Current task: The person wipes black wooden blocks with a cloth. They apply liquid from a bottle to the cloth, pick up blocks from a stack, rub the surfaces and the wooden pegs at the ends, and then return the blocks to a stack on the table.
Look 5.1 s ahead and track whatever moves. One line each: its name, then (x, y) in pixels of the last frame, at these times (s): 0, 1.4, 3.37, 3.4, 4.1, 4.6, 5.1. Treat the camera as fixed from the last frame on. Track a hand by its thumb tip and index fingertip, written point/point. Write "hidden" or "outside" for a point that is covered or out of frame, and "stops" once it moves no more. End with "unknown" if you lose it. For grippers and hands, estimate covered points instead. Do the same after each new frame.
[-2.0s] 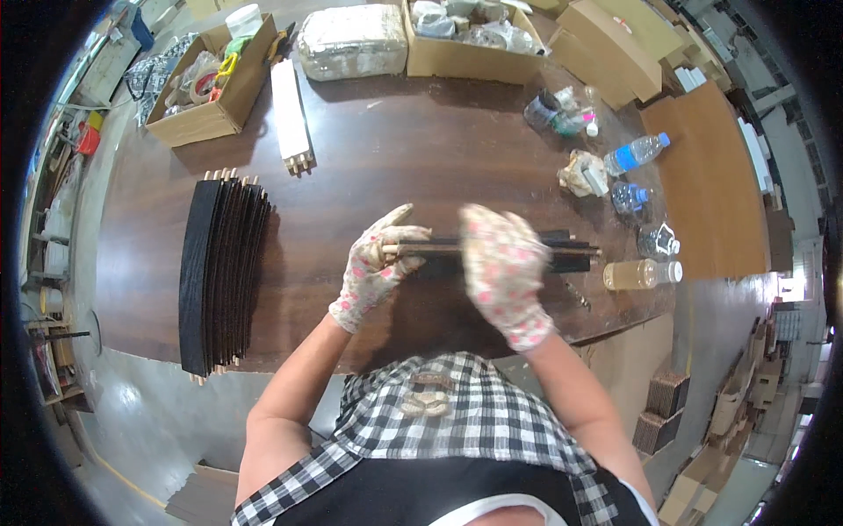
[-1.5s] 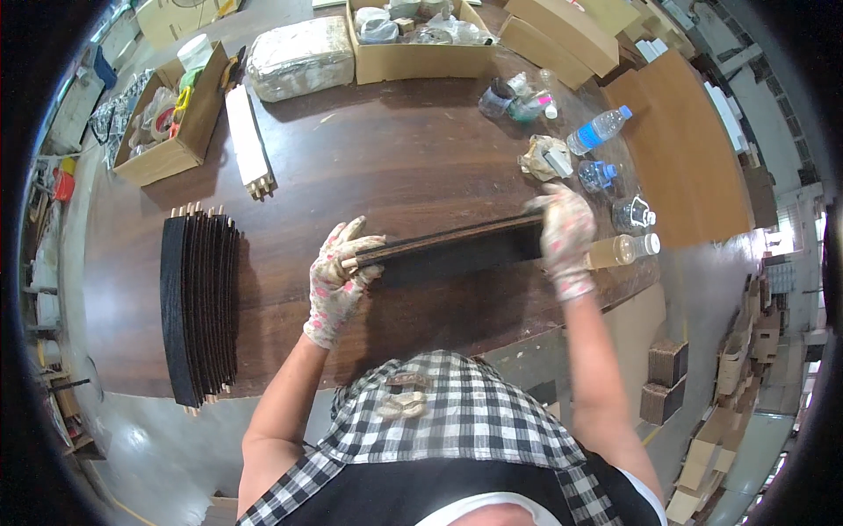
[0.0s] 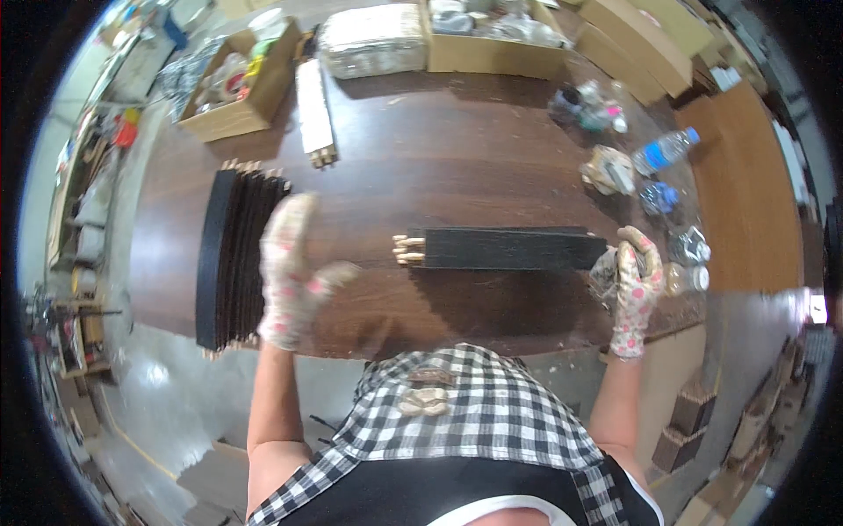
stained white wiping cloth: (605, 276) (548, 222) (597, 273) (600, 274) (633, 256) (612, 294) (589, 332)
left hand: (360, 270)/(316, 200) (442, 277)/(430, 231) (405, 251)/(410, 227) (404, 249)/(410, 230) (428, 277)/(413, 232) (420, 270)/(406, 226) (506, 334)/(512, 292)
right hand: (624, 244)/(628, 229) (550, 239)/(561, 211) (609, 245)/(616, 226) (613, 246)/(621, 226) (583, 234)/(589, 212) (594, 297)/(602, 290) (589, 308)/(589, 300)

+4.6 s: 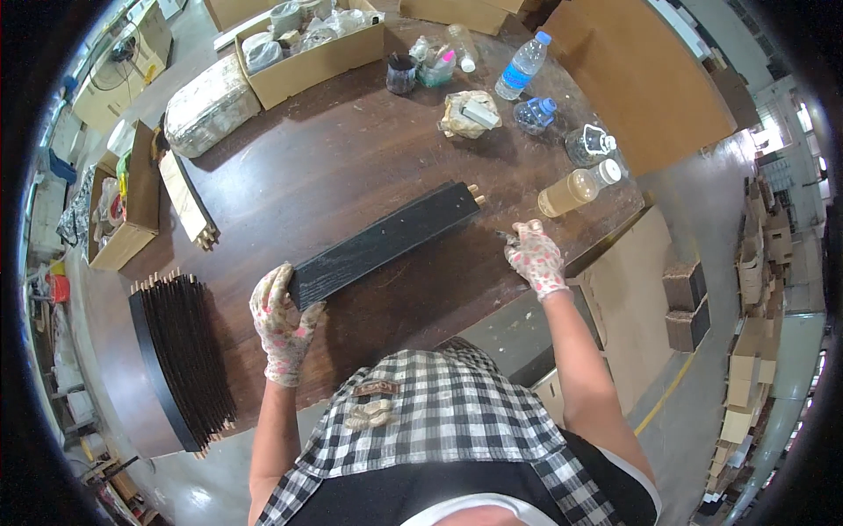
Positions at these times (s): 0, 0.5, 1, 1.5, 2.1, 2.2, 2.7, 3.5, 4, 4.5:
black wooden slat with end pegs: (385, 243) (378, 247) (378, 247) (387, 244) (381, 246) (383, 247) (367, 255) (374, 244) stops
stained white wiping cloth: (518, 232) (512, 279) (476, 276) (504, 247) (475, 250) (491, 245) (403, 286) (367, 300) (485, 226) (495, 223)
small metal scraper blade: (507, 238) (489, 247) (456, 212) (488, 194) (463, 200) (480, 191) (386, 237) (438, 193) (473, 166) (484, 171)
left hand: (320, 301)/(287, 268) (413, 327)/(398, 285) (365, 292)/(325, 247) (337, 297)/(311, 263) (335, 302)/(308, 267) (337, 301)/(311, 265) (338, 299)/(284, 251) (345, 292)/(274, 247) (330, 300)/(274, 255) (333, 298)/(281, 252)
right hand: (513, 239)/(519, 227) (500, 257)/(497, 248) (465, 248)/(460, 227) (489, 206)/(499, 211) (464, 215)/(476, 220) (479, 206)/(486, 216) (391, 248)/(400, 254) (354, 267)/(363, 273) (476, 184)/(481, 191) (484, 180)/(494, 193)

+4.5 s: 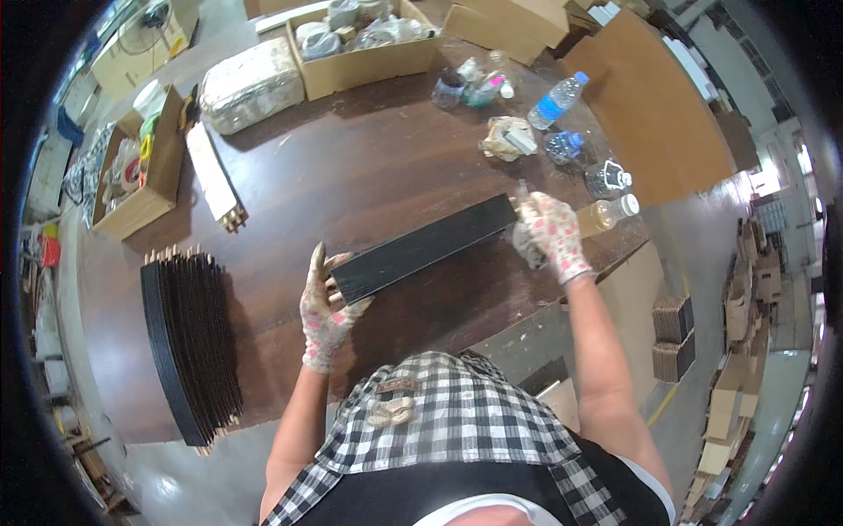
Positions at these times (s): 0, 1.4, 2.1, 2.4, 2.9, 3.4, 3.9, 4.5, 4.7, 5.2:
black wooden slat with end pegs: (424, 247) (415, 240) (417, 251) (414, 249) (419, 246) (390, 263) (430, 240) (423, 237) (412, 243) (424, 232)
stained white wiping cloth: (527, 241) (605, 242) (474, 218) (345, 242) (406, 269) (389, 213) (521, 199) (549, 181) (496, 200) (515, 174)
bottle of amber liquid with white cap: (605, 214) (577, 207) (601, 221) stops
small metal scraper blade: (522, 192) (522, 246) stops
left hand: (373, 295)/(319, 242) (354, 300)/(313, 256) (377, 295)/(345, 250) (345, 285)/(345, 253) (374, 294)/(348, 255) (372, 294)/(344, 253) (369, 297)/(331, 247) (348, 284)/(336, 262) (357, 283)/(346, 265) (353, 286)/(344, 267)
right hand: (523, 200)/(528, 213) (633, 234)/(629, 228) (520, 176)/(509, 160) (341, 297)/(335, 252) (430, 229)/(432, 195) (398, 230)/(388, 210) (534, 180)/(529, 173) (555, 180)/(551, 164) (461, 211)/(450, 200) (534, 167)/(523, 167)

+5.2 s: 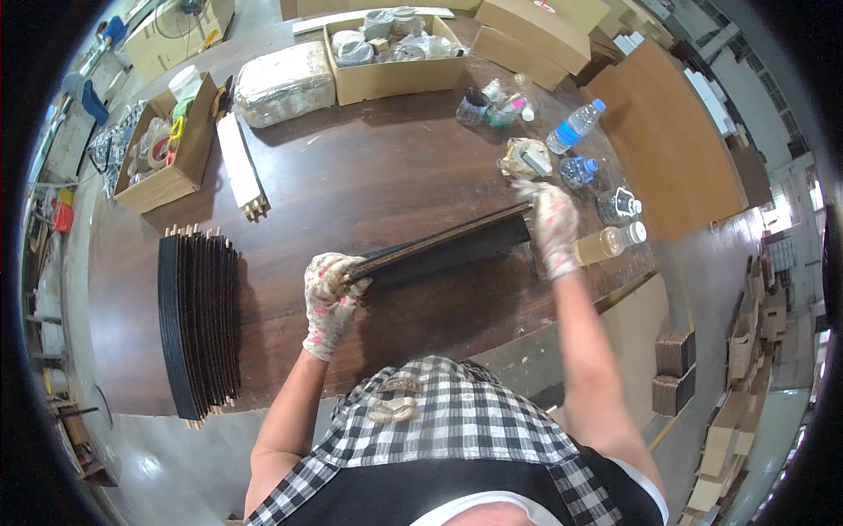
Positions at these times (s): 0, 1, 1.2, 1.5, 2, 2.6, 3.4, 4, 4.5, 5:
black wooden slat with end pegs: (441, 237) (431, 229) (433, 233) (444, 224) (428, 229) (284, 261) (166, 330) stops
black wooden slat with end pegs: (454, 252) (454, 252) (454, 252) (454, 252) (454, 252) (454, 252) (454, 252) (444, 241) (433, 242) (424, 249)
stained white wiping cloth: (529, 193) (570, 207) (522, 222) (366, 241) (519, 188) (395, 220) (501, 209) (550, 222) (385, 245) (506, 234)
left hand: (368, 282)/(361, 263) (360, 273)/(351, 257) (373, 276)/(369, 251) (371, 284)/(367, 262) (368, 285)/(366, 254) (295, 314)/(256, 271) (269, 294)/(226, 250) (394, 290)/(371, 245) (388, 284)/(344, 232) (393, 293)/(349, 235)
right hand: (547, 187)/(537, 187) (581, 189)/(579, 175) (466, 211)/(464, 196) (378, 265)/(373, 242) (510, 165)/(511, 152) (411, 178)/(406, 141) (521, 197)/(521, 159) (554, 207)/(551, 196) (395, 282)/(381, 252) (501, 243)/(493, 221)

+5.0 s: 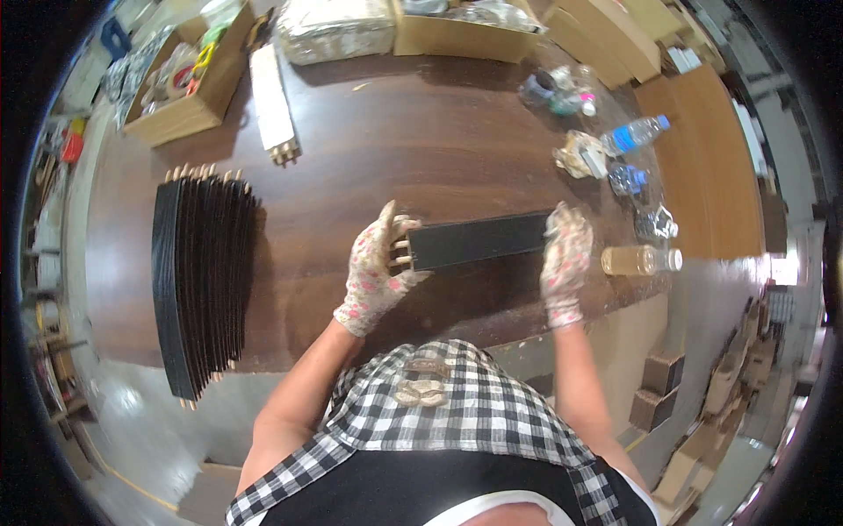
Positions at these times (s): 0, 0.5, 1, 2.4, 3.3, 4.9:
black wooden slat with end pegs: (485, 239) (520, 239) (516, 238) (498, 239) (505, 237) (504, 236)
stained white wiping cloth: (555, 231) (604, 243) (659, 241) (564, 224) (589, 231) (484, 237)
left hand: (430, 273)/(391, 201) (412, 263)/(383, 198) (402, 263)/(366, 195) (418, 267)/(404, 221) (414, 267)/(402, 222) (433, 265)/(421, 222)
right hand: (548, 239)/(544, 214) (610, 247)/(613, 237) (649, 242)/(661, 234) (519, 226)/(525, 203) (607, 216)/(601, 206) (458, 261)/(453, 226)

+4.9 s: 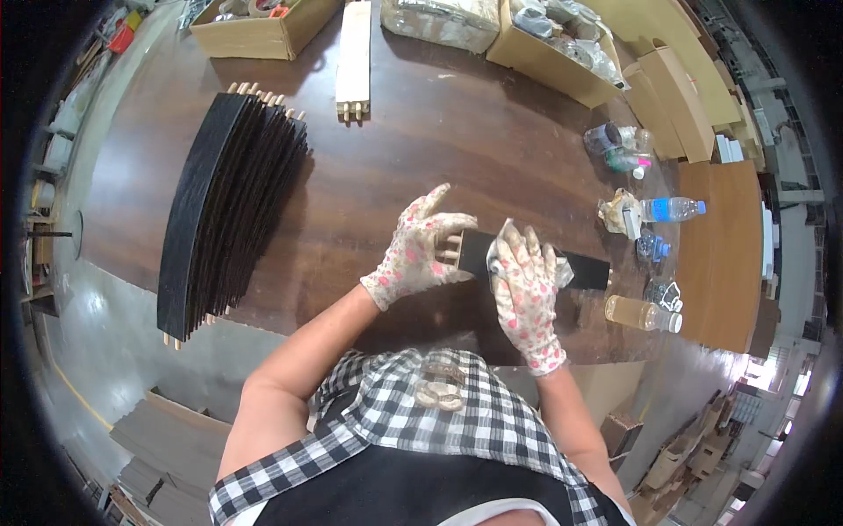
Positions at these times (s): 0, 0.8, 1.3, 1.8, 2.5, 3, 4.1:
black wooden slat with end pegs: (553, 267) (528, 261) (498, 248) (496, 248) (488, 246) (482, 244) (522, 258)
stained white wiping cloth: (527, 260) (576, 248) (544, 213) (452, 189) (470, 245) (565, 231) (621, 275)
left hand: (468, 272)/(470, 227) (471, 274)/(464, 223) (552, 285)/(562, 253) (557, 282)/(572, 260) (543, 272)/(560, 245) (533, 275)/(542, 239) (491, 275)/(516, 227)
right hand: (494, 275)/(501, 241) (556, 257)/(567, 227) (561, 224)/(553, 204) (459, 191)/(449, 167) (477, 249)/(468, 239) (564, 236)/(577, 221) (637, 279)/(638, 266)

